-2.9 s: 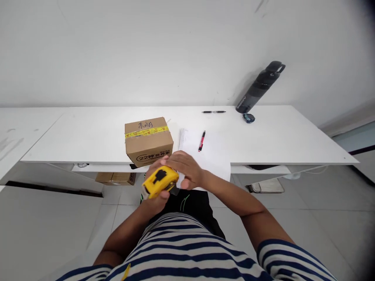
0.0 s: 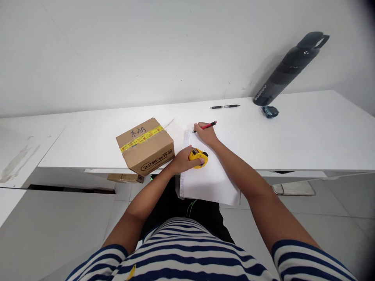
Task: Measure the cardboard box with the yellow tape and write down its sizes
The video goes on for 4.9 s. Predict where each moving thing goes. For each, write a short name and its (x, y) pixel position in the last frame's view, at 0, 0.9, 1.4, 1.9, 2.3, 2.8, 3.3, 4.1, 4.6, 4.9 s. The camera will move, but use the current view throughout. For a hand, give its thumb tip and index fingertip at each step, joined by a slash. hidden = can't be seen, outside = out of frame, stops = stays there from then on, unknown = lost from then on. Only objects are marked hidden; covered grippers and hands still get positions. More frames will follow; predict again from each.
yellow tape measure: (199, 158) (198, 158) (199, 157) (200, 177) (168, 172) (162, 128) (168, 123) (168, 123) (167, 129) (153, 152)
red pen: (206, 126) (207, 127) (207, 126) (199, 140) stops
left hand: (204, 160)/(200, 156) (204, 160)/(199, 157) (205, 159)/(199, 156) (207, 192)/(203, 166) (170, 184)/(158, 178) (115, 158)/(113, 173) (125, 146)/(119, 144) (127, 146)/(123, 144) unknown
right hand: (195, 125)/(199, 131) (195, 125)/(199, 133) (196, 125)/(198, 133) (201, 144)/(194, 132) (172, 164)/(166, 148) (160, 113)/(170, 107) (160, 113)/(168, 115) (162, 113)/(169, 113) (159, 139)/(163, 121) (143, 164)/(146, 145)

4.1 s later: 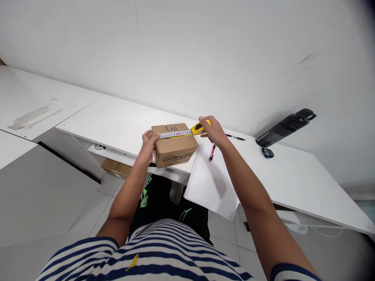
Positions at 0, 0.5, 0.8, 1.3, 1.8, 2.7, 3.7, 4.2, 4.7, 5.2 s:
yellow tape measure: (200, 127) (203, 131) (195, 142) (181, 160) (179, 155) (179, 154) (207, 138) (205, 148) (223, 136) (212, 135)
cardboard box with yellow tape: (174, 144) (174, 144) (174, 144) (174, 144) (174, 144) (174, 144) (173, 147) (182, 145) stops
right hand: (199, 118)/(200, 121) (195, 135)/(200, 124) (184, 147)/(197, 132) (180, 160)/(179, 152) (175, 157)/(179, 144) (175, 158)/(176, 145) (201, 140)/(215, 127) (206, 163)/(210, 137) (220, 145)/(223, 127) (211, 138)/(211, 129)

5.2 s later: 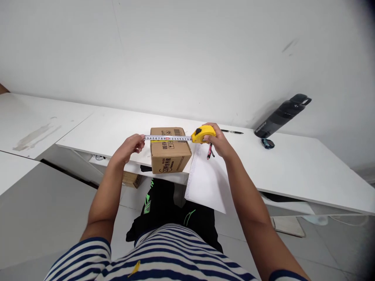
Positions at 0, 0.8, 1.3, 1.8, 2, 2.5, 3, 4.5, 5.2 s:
yellow tape measure: (203, 134) (197, 133) stops
cardboard box with yellow tape: (170, 150) (171, 149) (173, 146) (176, 143) (177, 142) (177, 142) (176, 143) (173, 144) (170, 147)
red pen: (210, 151) (210, 151) (205, 142) (218, 142) (213, 143) (213, 142) (214, 142) (215, 142) (204, 150)
left hand: (144, 134)/(143, 142) (158, 134)/(154, 131) stops
right hand: (202, 137)/(202, 128) (213, 128)/(208, 121) (213, 143)/(209, 142) (207, 138)/(205, 144) (202, 140)/(207, 147) (202, 142)/(205, 148) (202, 141)/(205, 148) (204, 142)/(207, 149) (201, 144)/(202, 129)

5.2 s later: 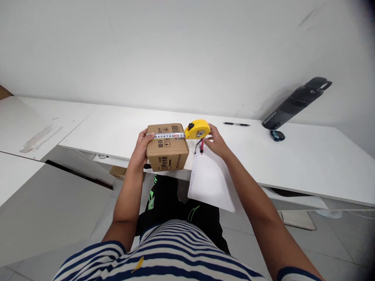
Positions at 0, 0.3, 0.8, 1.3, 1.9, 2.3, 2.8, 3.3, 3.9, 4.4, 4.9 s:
yellow tape measure: (197, 130) (195, 129) (171, 168) (171, 163) (228, 145) (202, 133) (176, 154) (200, 128) (196, 127) stops
red pen: (202, 146) (202, 146) (202, 146) (202, 146) (202, 146) (202, 146) (202, 146) (202, 146) (202, 146) (206, 145) (219, 142)
left hand: (155, 133)/(151, 129) (153, 132)/(148, 137) (173, 117)/(169, 117) (178, 131)/(174, 132) (172, 168)/(172, 135) (159, 162)/(151, 146) (160, 149)/(158, 163) (150, 136)/(142, 147) (152, 135)/(147, 144) (151, 134)/(148, 142) (152, 133)/(150, 141)
right hand: (202, 139)/(203, 124) (196, 135)/(198, 124) (157, 175)/(164, 157) (153, 168)/(164, 148) (238, 152)/(252, 134) (200, 131)/(208, 124) (171, 170)/(182, 146) (199, 134)/(198, 115) (195, 136)/(195, 116) (209, 140)/(204, 136) (208, 136)/(208, 136)

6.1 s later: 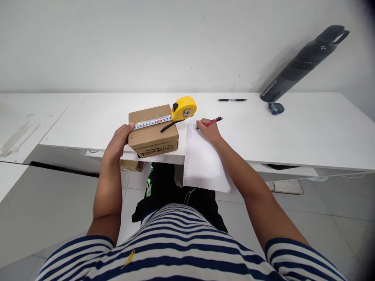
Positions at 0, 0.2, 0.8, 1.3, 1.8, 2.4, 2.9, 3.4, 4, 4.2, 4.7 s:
yellow tape measure: (184, 108) (184, 108) (184, 109) (184, 109) (185, 109) (185, 112) (181, 141) (157, 155) (157, 151) (161, 153) (202, 140)
red pen: (210, 123) (211, 122) (211, 123) (210, 123) (210, 123) (180, 149) stops
left hand: (134, 123)/(132, 132) (134, 123)/(133, 132) (134, 123)/(134, 132) (134, 124)/(134, 131) (134, 124)/(134, 131) (134, 126)/(131, 137) (127, 97)/(124, 107) (154, 109)/(147, 114) (154, 109)/(150, 115) (151, 107)/(150, 112) (154, 149)/(146, 118)
right hand: (196, 121)/(203, 128) (197, 122)/(204, 128) (198, 121)/(205, 127) (198, 121)/(206, 128) (200, 121)/(205, 128) (194, 117)/(193, 103) (170, 145)/(179, 122) (145, 160)/(139, 146) (145, 155)/(141, 144) (149, 158)/(149, 150) (197, 146)/(228, 128)

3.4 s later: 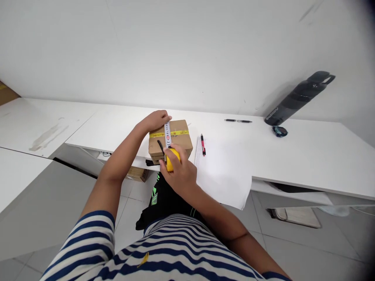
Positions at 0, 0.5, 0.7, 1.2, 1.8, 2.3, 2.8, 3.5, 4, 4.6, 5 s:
yellow tape measure: (172, 158) (172, 155) (177, 156) (215, 146) (202, 122) (171, 125) (176, 120) (207, 127) (211, 128) (215, 128) (216, 127)
cardboard box with yellow tape: (171, 140) (171, 140) (171, 140) (167, 139) (171, 138) (176, 144) (176, 144) (176, 144) (176, 144) (182, 143) (184, 143)
left hand: (172, 120)/(166, 123) (172, 120)/(168, 125) (172, 118)/(170, 122) (171, 152)/(166, 126) (159, 153)/(153, 129) (152, 137)/(155, 130) (165, 119)/(167, 131) (157, 124)/(152, 133) (164, 129)/(163, 124) (170, 130)/(171, 123) (171, 131)/(168, 124)
right hand: (163, 160)/(161, 147) (163, 156)/(161, 146) (167, 159)/(171, 150) (212, 151)/(238, 138) (196, 134)/(212, 103) (169, 135)/(173, 113) (173, 130)/(175, 108) (206, 133)/(205, 116) (210, 133)/(205, 118) (214, 136)/(209, 122) (214, 133)/(210, 120)

